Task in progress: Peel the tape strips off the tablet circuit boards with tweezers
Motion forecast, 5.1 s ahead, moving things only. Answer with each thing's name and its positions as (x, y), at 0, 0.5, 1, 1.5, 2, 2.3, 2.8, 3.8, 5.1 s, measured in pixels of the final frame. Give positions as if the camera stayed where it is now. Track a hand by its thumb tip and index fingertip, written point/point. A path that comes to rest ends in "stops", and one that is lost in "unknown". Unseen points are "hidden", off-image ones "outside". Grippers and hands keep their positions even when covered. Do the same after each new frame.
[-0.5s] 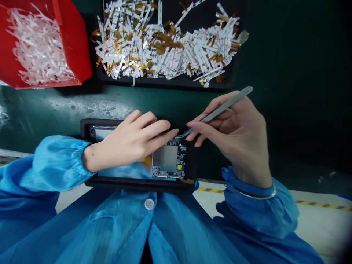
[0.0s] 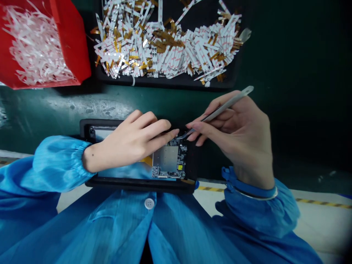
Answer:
metal tweezers: (217, 111) (219, 113) (221, 112) (223, 112) (303, 150) (216, 201) (197, 212) (183, 198) (207, 184)
open tablet in black frame: (140, 156) (140, 156) (140, 156) (140, 156) (140, 156) (138, 153) (136, 149) (135, 149) (137, 146)
left hand: (161, 138)/(176, 131) (162, 139)/(177, 129) (172, 143)/(173, 133) (159, 152)/(174, 138) (155, 147)/(176, 141) (155, 151)/(173, 145) (176, 180)/(178, 166) (164, 176)/(169, 174) (161, 179)/(166, 178)
right hand: (190, 125)/(211, 116) (190, 123)/(212, 115) (191, 123)/(214, 114) (189, 125)/(213, 116) (296, 130)/(266, 154) (197, 189)/(199, 189) (184, 190)/(180, 193) (180, 188)/(172, 184) (176, 187)/(194, 179)

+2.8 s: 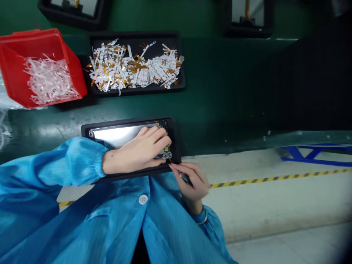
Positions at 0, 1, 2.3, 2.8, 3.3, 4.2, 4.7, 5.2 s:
metal tweezers: (185, 177) (173, 169) (187, 154) (185, 153) (210, 154) (194, 143) (186, 195) (183, 193)
left hand: (165, 157)/(164, 146) (154, 154)/(159, 154) (154, 161)/(159, 161) (159, 155)/(161, 148) (166, 158)/(166, 153) (160, 154)/(162, 152) (154, 154)/(154, 152) (154, 156)/(153, 153)
right hand: (173, 166)/(170, 166) (169, 162)/(163, 161) (167, 163)/(179, 155) (163, 162)/(176, 156) (206, 149)/(195, 156) (181, 152)/(190, 146) (175, 185)/(173, 184) (175, 183)/(169, 183)

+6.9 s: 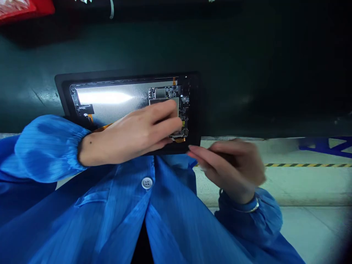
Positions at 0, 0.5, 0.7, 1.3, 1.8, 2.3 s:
metal tweezers: (193, 162) (194, 151) (188, 151) (184, 152) (178, 148) (177, 148)
open tablet in black frame: (132, 114) (131, 115) (131, 115) (128, 113) stops
left hand: (172, 136)/(173, 135) (168, 135)/(172, 131) (168, 134)/(172, 131) (167, 134)/(170, 133) (165, 132)/(169, 133) (167, 134)/(172, 137)

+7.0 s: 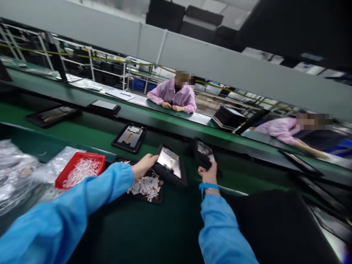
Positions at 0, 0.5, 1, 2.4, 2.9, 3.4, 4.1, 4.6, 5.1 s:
metal tweezers: hidden hidden hidden (146, 180) (141, 200) (154, 220) (147, 221) (146, 228) (149, 234)
open tablet in black frame: (171, 165) (177, 163) (185, 161) (185, 161) (185, 161) (185, 161) hidden hidden hidden
open tablet in black frame: (204, 154) (191, 156) (110, 232) (107, 256) stops
white strip with amber tab: hidden hidden hidden (133, 184) (131, 189) (136, 217) (132, 217) (133, 216) (135, 220)
right hand: (202, 152)/(198, 151) (187, 190)/(191, 186) (135, 186)/(138, 187) (134, 183)/(142, 182) (132, 201)/(129, 190) (146, 216)/(141, 215) (142, 216)/(137, 217) (143, 212)/(145, 220) (148, 220)/(142, 222)

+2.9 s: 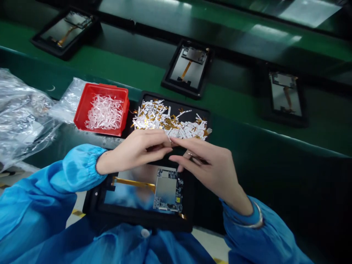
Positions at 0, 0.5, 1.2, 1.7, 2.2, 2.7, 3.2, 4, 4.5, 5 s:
metal tweezers: (190, 156) (202, 177) (189, 173) (190, 181) (192, 185) (199, 174) (207, 161) (206, 159) (207, 159) (229, 240)
white strip with amber tab: (170, 139) (175, 168) (169, 166) (171, 166) (172, 169) hidden hidden hidden hidden hidden
left hand: (170, 149)/(165, 156) (125, 123)/(107, 131) (157, 167)/(162, 164) (157, 170)/(165, 166) (162, 171)/(167, 165) (167, 175)/(177, 168) (167, 176)/(174, 169) (171, 178)/(171, 173) (165, 179)/(178, 176) (163, 181)/(178, 176)
right hand: (173, 155)/(168, 141) (188, 169)/(182, 168) (182, 167)/(175, 167) (185, 166)/(184, 170) (190, 172)/(180, 171) unknown

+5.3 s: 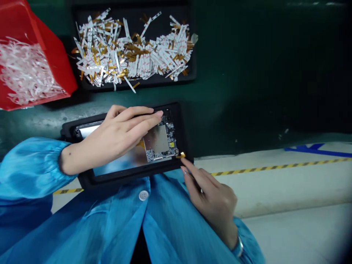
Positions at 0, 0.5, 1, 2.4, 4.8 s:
metal tweezers: (199, 186) (199, 175) (184, 179) (173, 175) hidden
open tablet in black frame: (130, 146) (128, 147) (131, 146) (129, 145) (103, 158)
left hand: (145, 132)/(161, 117) (151, 126)/(159, 114) (160, 125)/(168, 119) (157, 158)/(167, 157) unknown
right hand: (184, 169)/(181, 159) (179, 161)/(180, 161) (177, 163)/(175, 165) (173, 166)/(171, 161) unknown

